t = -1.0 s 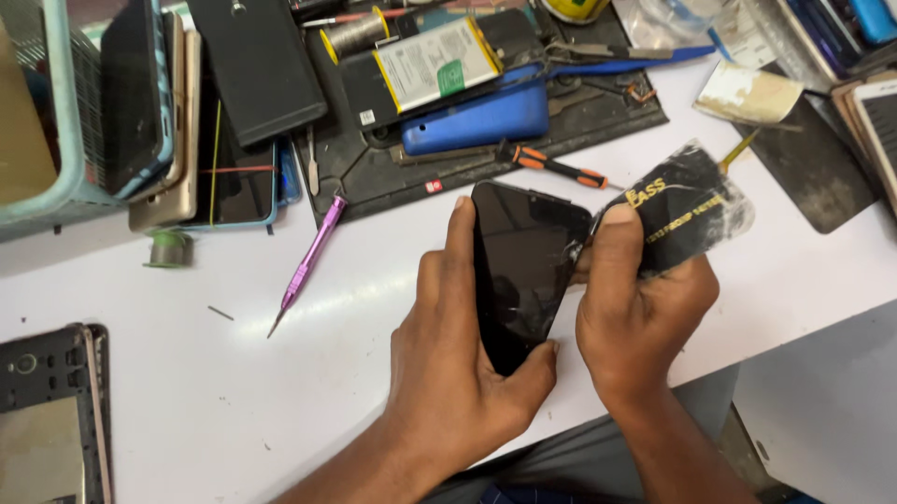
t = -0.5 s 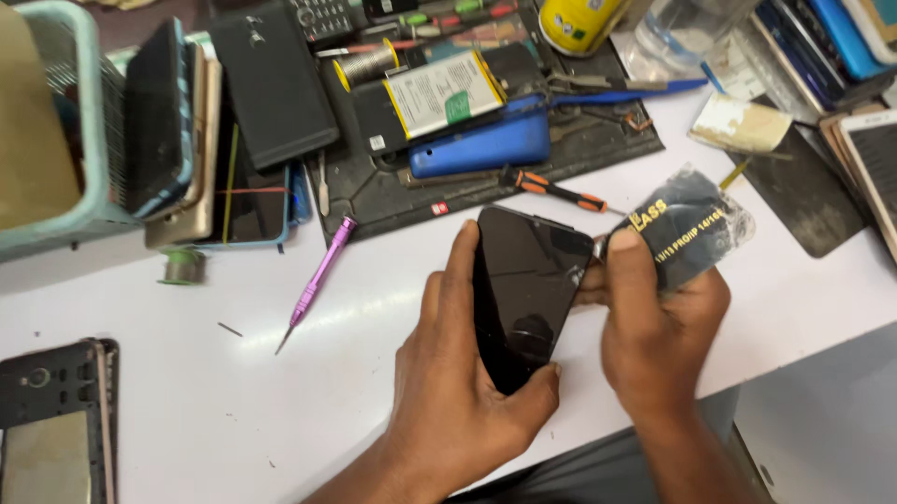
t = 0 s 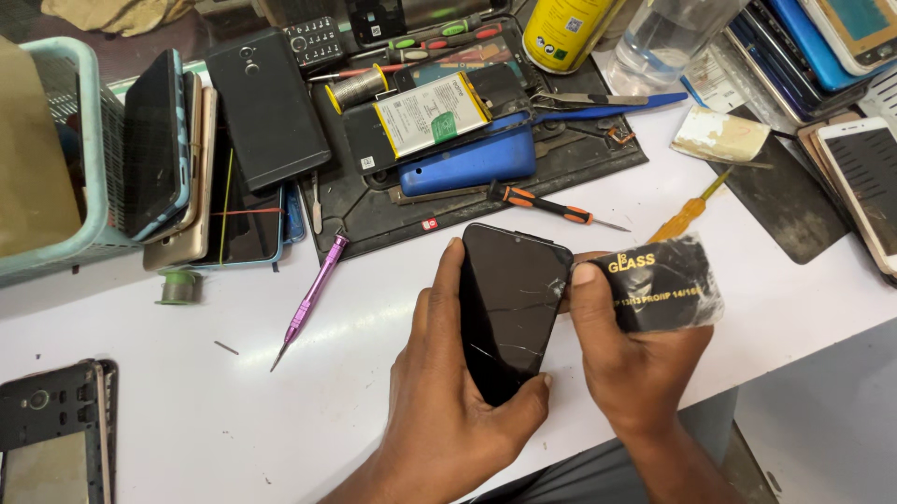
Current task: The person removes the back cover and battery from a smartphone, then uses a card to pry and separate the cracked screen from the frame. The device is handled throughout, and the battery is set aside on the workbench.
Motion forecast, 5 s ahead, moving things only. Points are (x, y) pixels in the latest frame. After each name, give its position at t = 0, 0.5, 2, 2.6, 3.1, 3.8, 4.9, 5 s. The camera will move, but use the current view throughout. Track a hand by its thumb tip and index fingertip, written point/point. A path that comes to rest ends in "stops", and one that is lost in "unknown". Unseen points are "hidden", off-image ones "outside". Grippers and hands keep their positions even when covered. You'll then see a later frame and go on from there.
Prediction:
black card with gold GLASS lettering: (650, 286) (645, 287) (626, 340) (627, 344) (613, 326) (620, 357) (597, 335) (592, 334)
right hand: (585, 268)/(580, 271) (586, 273)/(577, 270) (566, 333)/(559, 341) (564, 336)/(558, 343) (562, 337)/(553, 336) (561, 361)/(556, 356) (550, 343)/(552, 370) (549, 343)/(547, 366)

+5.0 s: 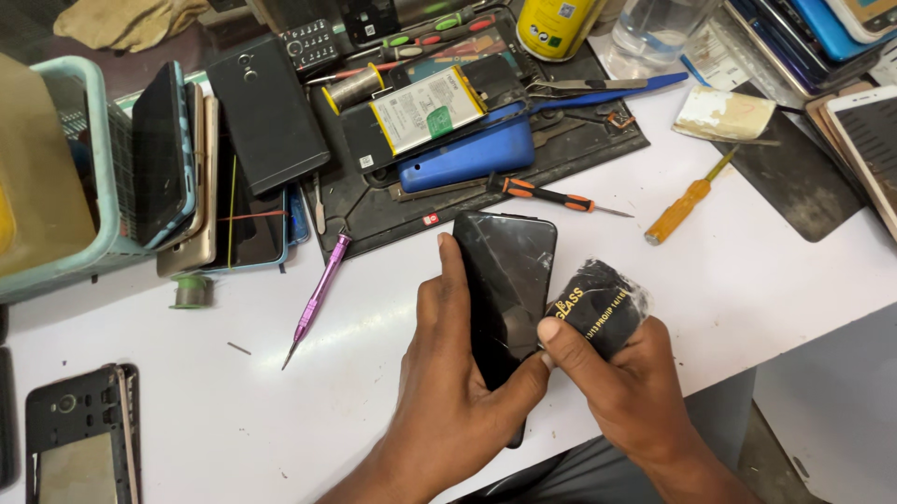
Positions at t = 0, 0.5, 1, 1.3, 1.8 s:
black smartphone with cracked screen: (505, 316) (508, 317) (515, 319) (508, 314) (500, 353)
black card with gold GLASS lettering: (593, 315) (600, 322) (627, 267) (624, 255) (548, 234)
left hand: (543, 360)/(436, 241) (543, 364)/(438, 243) (552, 378)/(447, 244) (542, 372)/(442, 231) (492, 379)/(521, 283)
right hand: (551, 326)/(550, 348) (572, 339)/(568, 358) (589, 283)/(577, 297) (588, 269)/(574, 279) (610, 249)/(602, 164)

